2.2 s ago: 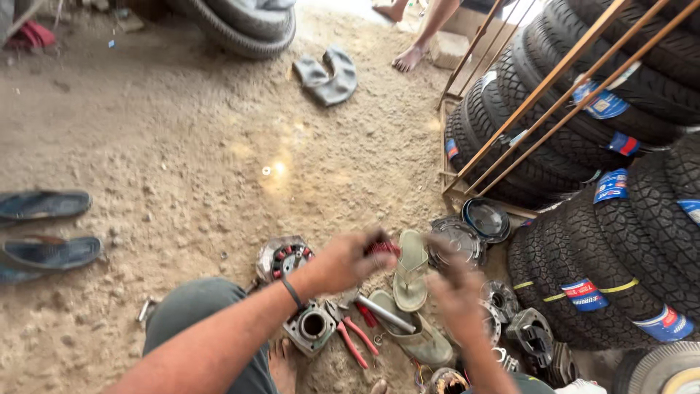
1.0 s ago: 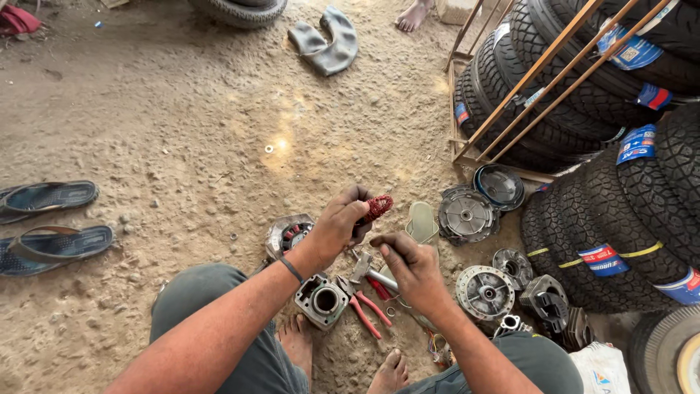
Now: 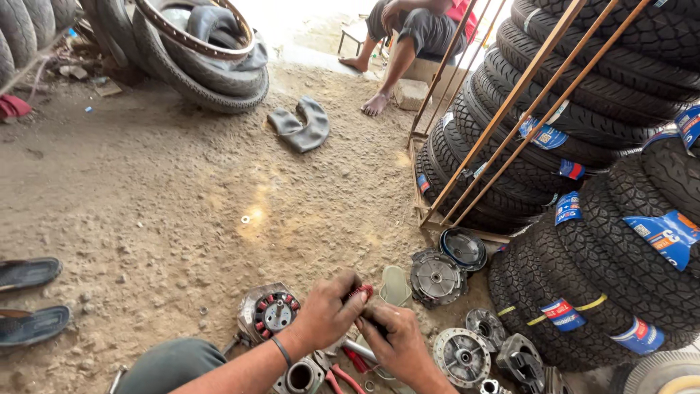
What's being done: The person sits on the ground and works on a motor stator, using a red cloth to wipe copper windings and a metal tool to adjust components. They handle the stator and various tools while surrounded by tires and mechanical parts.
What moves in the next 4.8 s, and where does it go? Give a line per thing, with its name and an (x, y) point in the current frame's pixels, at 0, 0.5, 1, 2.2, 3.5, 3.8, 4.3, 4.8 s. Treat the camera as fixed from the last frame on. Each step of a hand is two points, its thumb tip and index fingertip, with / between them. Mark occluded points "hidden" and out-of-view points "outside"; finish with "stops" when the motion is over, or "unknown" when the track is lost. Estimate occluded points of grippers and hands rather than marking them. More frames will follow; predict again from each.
red copper wire bundle: (363, 291) (336, 257) (333, 269) (361, 292) (359, 287) (389, 298) (388, 308) (378, 298)
left hand: (362, 294)/(352, 291) (338, 261)/(332, 263) (339, 273)/(329, 267) (370, 294)/(357, 294) (364, 293)/(352, 292) (378, 299)/(373, 299) (377, 308)/(369, 309) (363, 297)/(356, 298)
right hand: (360, 321)/(359, 317) (375, 317)/(363, 307) (371, 316)/(366, 312) (380, 312)/(377, 308) (378, 324)/(375, 319) (352, 331)/(349, 312) (346, 332)/(347, 329) (348, 335)/(346, 326)

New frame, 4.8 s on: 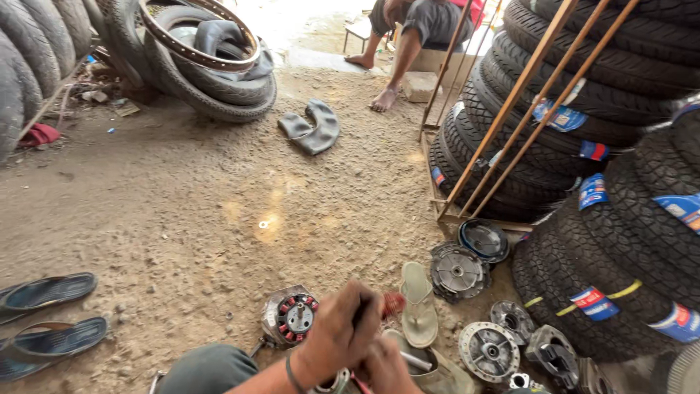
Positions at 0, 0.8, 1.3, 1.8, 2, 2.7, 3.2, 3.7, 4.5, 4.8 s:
red copper wire bundle: (392, 303) (393, 321) (380, 300) (385, 289) (382, 290) (387, 307) (383, 326) (392, 331) (358, 314) (372, 321)
left hand: (377, 302)/(370, 304) (393, 310)/(381, 309) (375, 290)/(365, 293) (372, 277)/(367, 281) (373, 283)/(365, 280) (373, 285)/(368, 289) (377, 303)/(374, 297) (378, 301)/(379, 288) (356, 289)/(356, 280) (360, 294)/(357, 286)
right hand: (364, 341)/(362, 331) (410, 308)/(421, 318) (370, 330)/(361, 331) (372, 312)/(373, 315) (386, 328)/(389, 326) (385, 291)/(382, 287) (391, 295)/(388, 283) (384, 314)/(386, 298) (373, 317)/(375, 324) (362, 313)/(354, 317)

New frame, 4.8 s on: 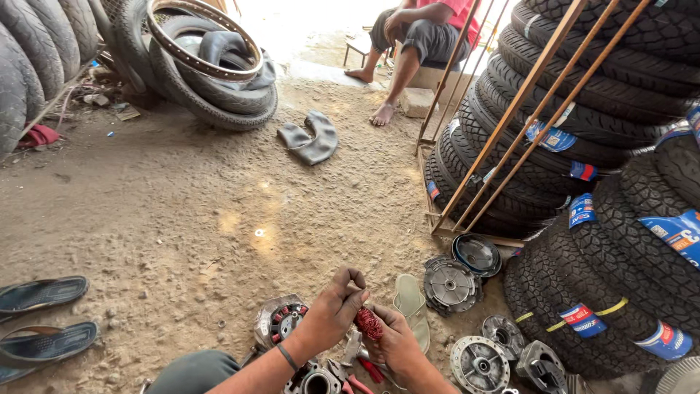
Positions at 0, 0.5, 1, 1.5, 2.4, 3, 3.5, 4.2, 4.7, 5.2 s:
red copper wire bundle: (367, 322) (358, 299) (353, 337) (367, 303) (353, 291) (384, 316) (358, 314) (382, 302) (378, 312) (379, 322)
left hand: (356, 295)/(353, 287) (365, 283)/(359, 274) (357, 311)/(360, 301) (372, 293)/(372, 295) (358, 272)/(355, 287) (382, 295)/(380, 304) (366, 290)/(358, 292) (373, 290)/(370, 299) (371, 297)/(371, 302) (374, 301)/(372, 306)
right hand: (358, 314)/(350, 319) (368, 319)/(356, 332) (357, 325)/(363, 320) (373, 302)/(363, 312) (390, 297)/(379, 293) (391, 295)/(387, 288) (407, 273)/(398, 274) (364, 319)/(364, 313) (378, 311)/(377, 317) (378, 314)/(376, 323)

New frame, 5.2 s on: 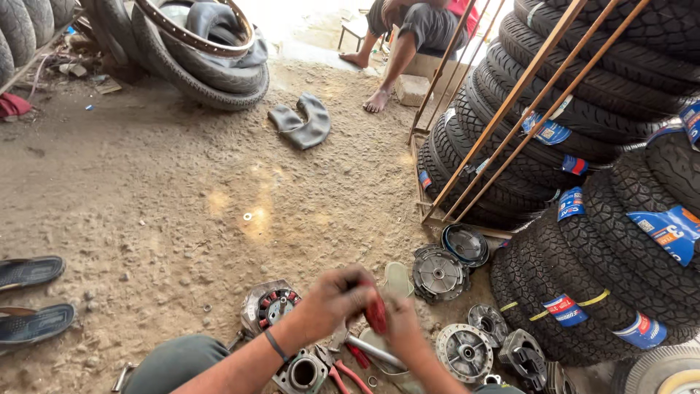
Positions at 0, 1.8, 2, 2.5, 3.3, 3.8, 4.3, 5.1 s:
red copper wire bundle: (374, 309) hidden (345, 276) (364, 287) (359, 283) (361, 282) (362, 282) (359, 288)
left hand: (371, 288)/(369, 292) (360, 265)/(361, 266) (354, 265)/(351, 265) (368, 282)/(362, 281) (362, 278)/(358, 278) (363, 283)/(360, 280) (364, 283)/(359, 281) (360, 280)/(356, 274)
right hand: (373, 300)/(370, 309) (290, 293)/(283, 298) (351, 284)/(341, 290) (364, 302)/(355, 312) (376, 298)/(395, 273) (354, 307)/(368, 266) (370, 295)/(384, 269) (352, 302)/(371, 266)

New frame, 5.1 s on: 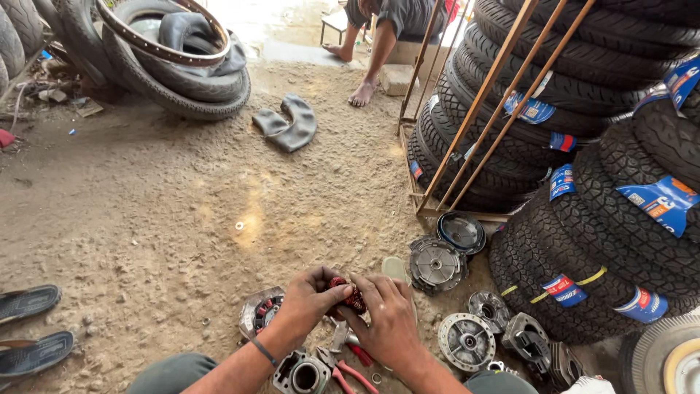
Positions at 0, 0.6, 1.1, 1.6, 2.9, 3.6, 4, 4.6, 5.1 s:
red copper wire bundle: (348, 295) hidden hidden (371, 291) hidden (347, 304) (361, 329) (453, 293) (453, 293)
left hand: (349, 286)/(345, 281) (363, 313)/(348, 311) (363, 344)/(351, 338) (348, 279)/(347, 288) (346, 295)/(347, 300) (329, 293)/(322, 279) (326, 289)/(317, 275) (326, 292)/(317, 282) (284, 310)/(289, 290)
right hand: (340, 311)/(356, 272) (341, 326)/(337, 315) (336, 358)/(333, 343) (346, 311)/(362, 273) (300, 337)/(309, 331) (334, 313)/(339, 305) (360, 342)/(359, 328) (436, 275)/(439, 263) (414, 258)/(402, 253)

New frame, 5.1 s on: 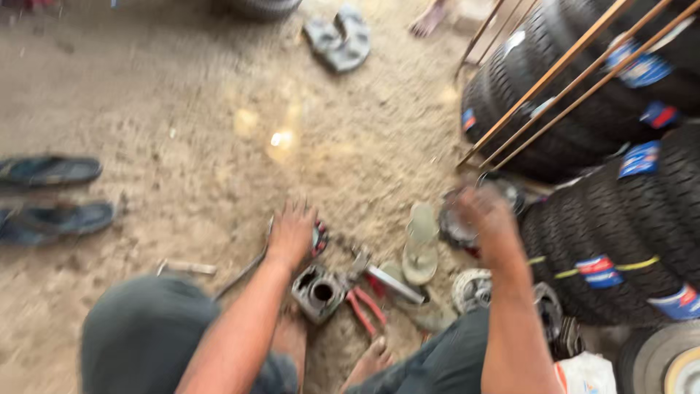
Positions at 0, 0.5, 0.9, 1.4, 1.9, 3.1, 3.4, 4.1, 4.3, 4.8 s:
round motor stator with red windings: (306, 236) (303, 228) (306, 220) (467, 283) (413, 254) (362, 227) (358, 216) (388, 199) (396, 203) (429, 198)
left hand: (309, 229)/(316, 212) (310, 253)/(314, 235) (327, 226)/(312, 207) (344, 182)/(358, 188) (362, 186)/(388, 205) (380, 199)/(347, 187) (368, 195)/(358, 200) (367, 185)/(365, 194) (371, 190)/(365, 199) (362, 185)/(361, 190)
right hand: (469, 197)/(453, 191) (423, 224)/(429, 213) (428, 219)/(432, 213) (395, 230)/(377, 220) (417, 225)/(394, 220) (386, 232)/(384, 229) (378, 239)/(387, 215) (417, 212)/(420, 195) (400, 219)/(401, 205) (413, 210)/(419, 209)

